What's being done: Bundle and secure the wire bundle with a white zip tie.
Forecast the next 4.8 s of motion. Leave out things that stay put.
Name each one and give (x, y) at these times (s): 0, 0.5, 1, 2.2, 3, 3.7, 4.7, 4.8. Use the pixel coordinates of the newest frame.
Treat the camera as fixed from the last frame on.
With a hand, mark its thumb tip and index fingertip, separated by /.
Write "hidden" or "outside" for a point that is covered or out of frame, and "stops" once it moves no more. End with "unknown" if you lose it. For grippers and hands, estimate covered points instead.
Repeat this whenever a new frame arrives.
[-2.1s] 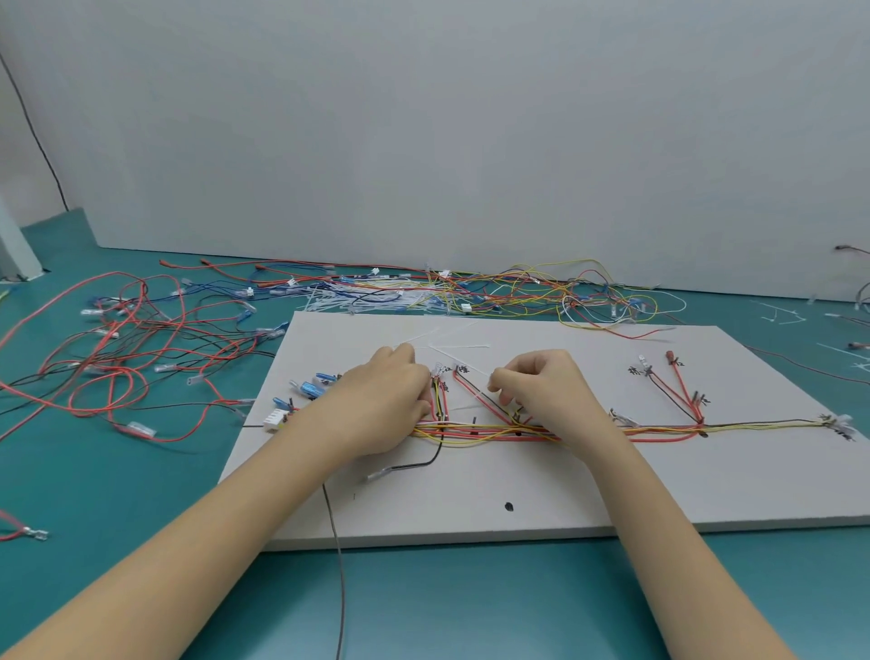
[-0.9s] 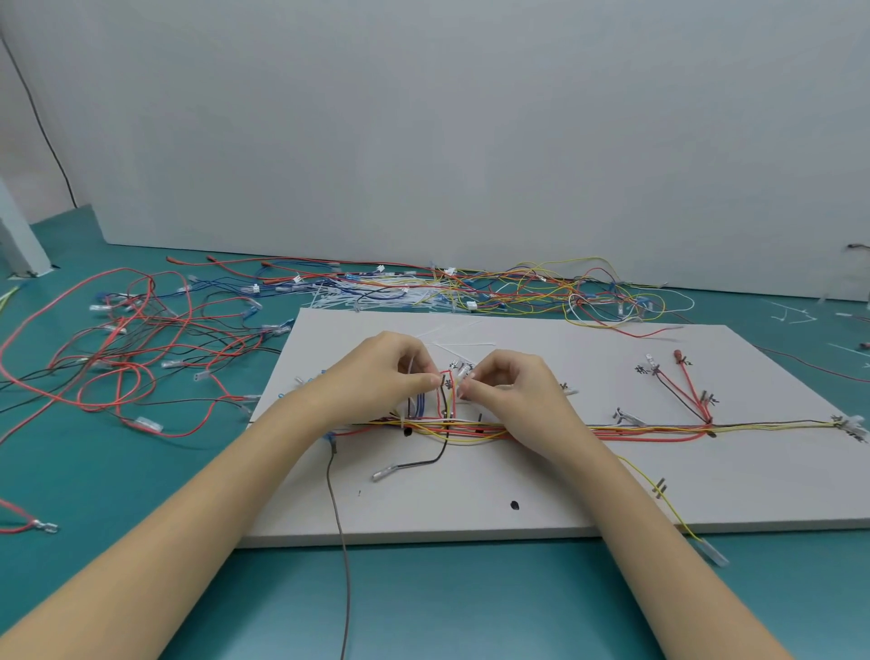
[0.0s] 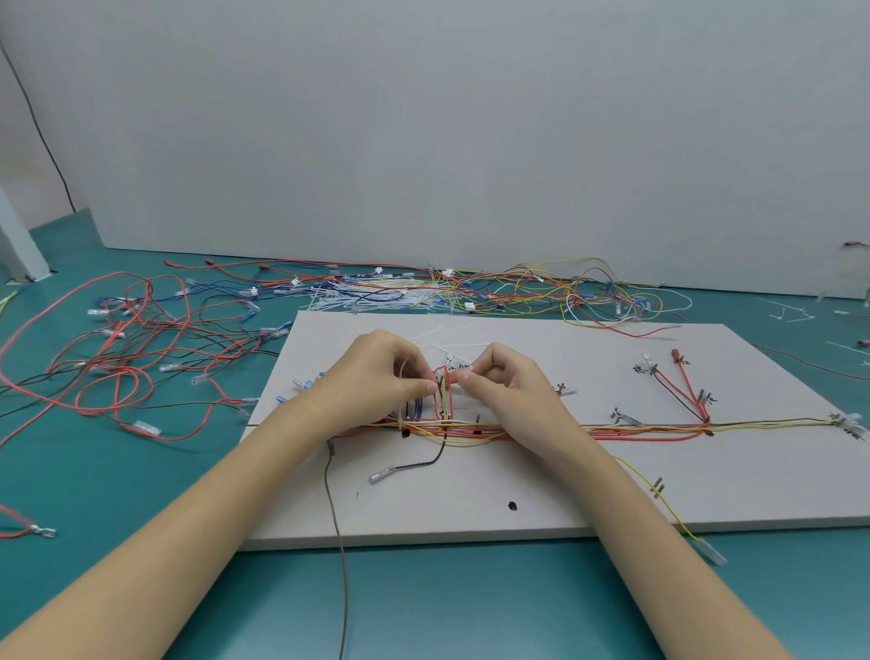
white zip tie: (447, 385) (451, 386) (466, 383) (466, 385) (457, 394) (449, 384) stops

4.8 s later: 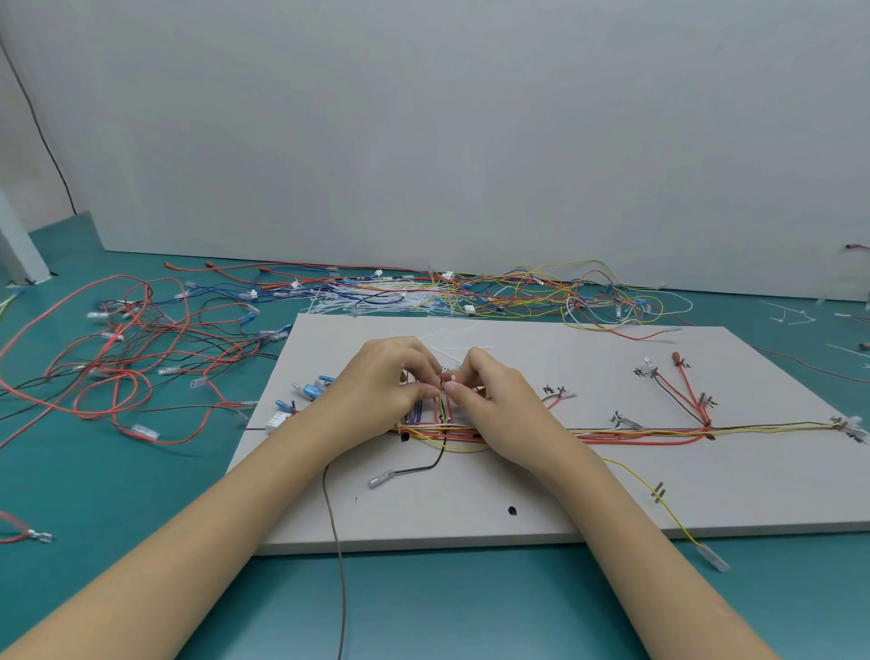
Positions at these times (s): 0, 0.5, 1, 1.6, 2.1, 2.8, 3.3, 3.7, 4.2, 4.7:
left hand: (432, 392)/(435, 393) (432, 399)/(437, 401) (434, 391)/(432, 396) (448, 388)/(448, 393) (441, 392)/(430, 379) (443, 391)/(428, 380) (441, 393)/(415, 377) stops

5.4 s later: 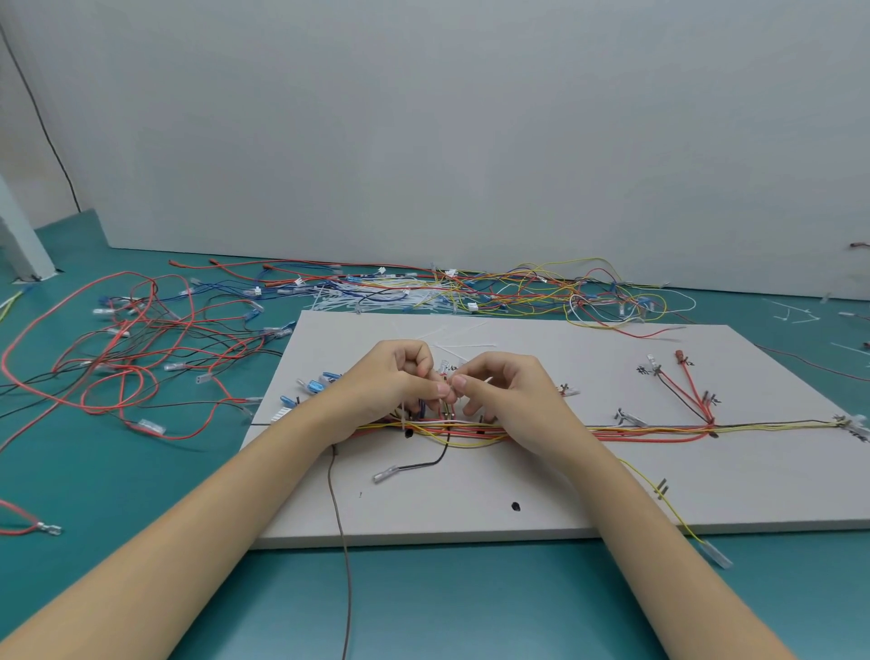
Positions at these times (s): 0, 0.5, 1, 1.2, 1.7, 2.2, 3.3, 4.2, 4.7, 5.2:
white zip tie: (450, 385) (450, 387) (451, 387) (453, 385) (454, 378) (456, 374) (459, 366) (456, 370) (462, 370) (462, 369)
left hand: (444, 389)/(417, 375) (443, 388)/(416, 374) (448, 393)/(447, 381) (455, 394)/(450, 382) (456, 386)/(454, 380) (451, 388)/(452, 389) (448, 394)/(448, 394) (443, 396)/(441, 409) stops
right hand: (453, 377)/(448, 385) (453, 378)/(448, 386) (453, 381)/(449, 386) (455, 378)/(451, 387) (459, 374)/(458, 383) (464, 370)/(462, 378) (463, 364)/(472, 385) (463, 362)/(463, 378) (475, 349)/(475, 366) (474, 347)/(473, 364)

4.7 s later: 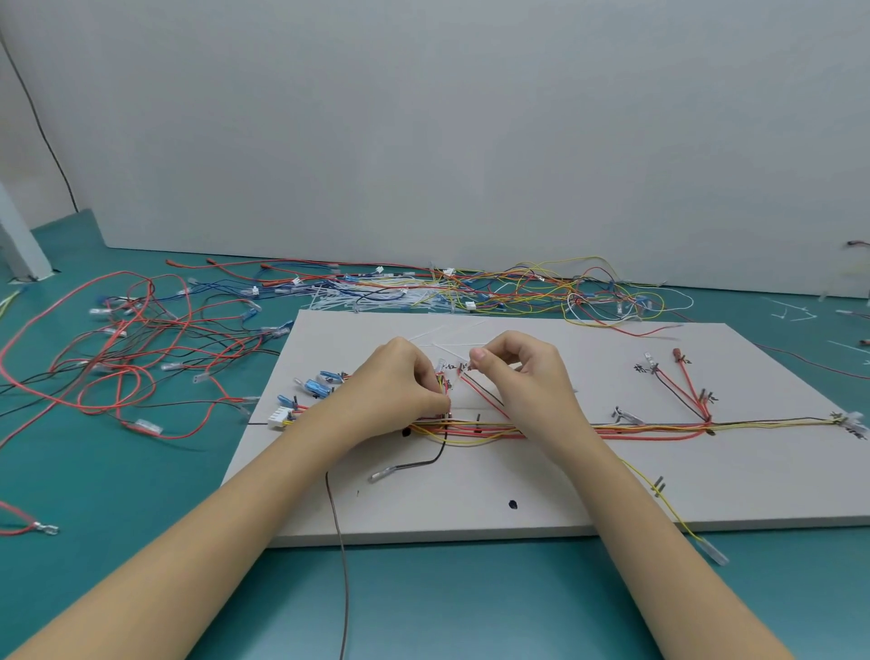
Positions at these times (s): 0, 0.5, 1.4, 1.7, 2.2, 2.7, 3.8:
white zip tie: (459, 369) (460, 368) (462, 370) (460, 372) (445, 384) stops
left hand: (441, 402)/(441, 413) (448, 399)/(436, 413) (443, 385)/(429, 379) (447, 392)/(430, 391) (413, 323)/(415, 328) (395, 340)/(394, 344) (397, 340)/(392, 345)
right hand: (473, 348)/(472, 364) (472, 346)/(470, 363) (469, 347)/(470, 365) (464, 350)/(464, 365) (506, 325)/(500, 328) (501, 345)/(495, 329) (499, 350)/(488, 339)

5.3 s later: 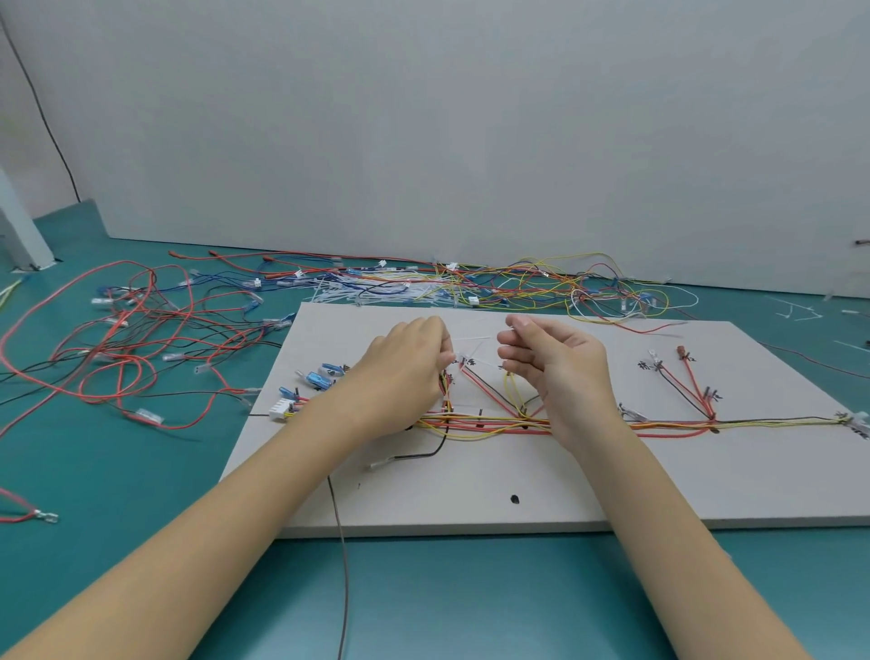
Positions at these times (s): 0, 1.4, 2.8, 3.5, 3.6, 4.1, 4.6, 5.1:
white zip tie: (454, 352) (482, 372) (463, 372) (483, 358) (484, 358) (512, 344) (493, 330) (503, 341)
white assembly board: (551, 415) (549, 415) (521, 412) stops
multicolored wire bundle: (496, 425) (496, 424) (467, 419) stops
yellow wire with clear connector: (539, 440) (539, 440) (539, 440) (539, 440) (539, 440) (539, 440) (526, 425) (529, 428)
left hand: (446, 348)/(444, 355) (476, 365)/(470, 386) (447, 358)/(437, 382) (467, 357)/(461, 382) (466, 359)/(461, 385) (431, 436)/(439, 401) (436, 421)/(435, 411) (443, 426)/(436, 415)
right hand: (514, 318)/(505, 323) (514, 400)/(546, 414) (490, 397)/(512, 408) (507, 330)/(501, 323) (503, 332)/(494, 328) (519, 331)/(518, 322) (498, 322)/(498, 311) (510, 335)/(507, 322)

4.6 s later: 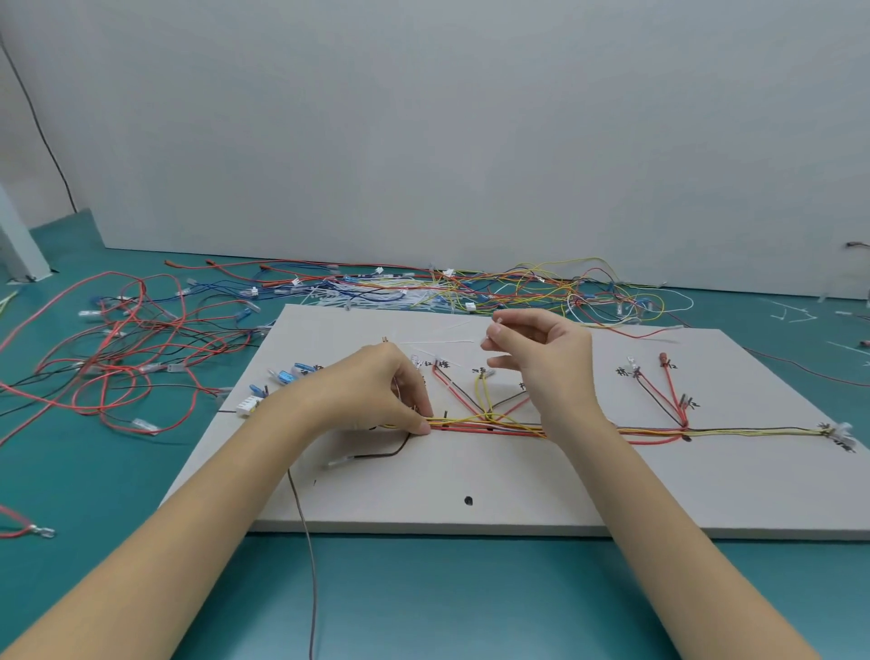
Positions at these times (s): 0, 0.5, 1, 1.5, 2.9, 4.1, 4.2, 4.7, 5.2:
white zip tie: (489, 336) (500, 347) (545, 330) (531, 330) (439, 393) (442, 393) (443, 394) (444, 395) (442, 411)
yellow wire with clear connector: (523, 431) (526, 434) (542, 443) (505, 496) (459, 520) stops
left hand: (434, 429)/(433, 418) (441, 433)/(434, 422) (460, 418)/(451, 418) (426, 418)/(390, 456) (431, 414)/(430, 406) (453, 466)/(436, 430) (457, 473)/(435, 432) (452, 452)/(435, 433) (449, 380)/(441, 400)
right hand: (494, 328)/(494, 317) (506, 341)/(504, 328) (546, 321)/(548, 312) (536, 321)/(535, 315) (441, 377)/(434, 378) (446, 373)/(440, 374) (446, 372)/(440, 375) (447, 371)/(441, 375) (441, 386)/(441, 387)

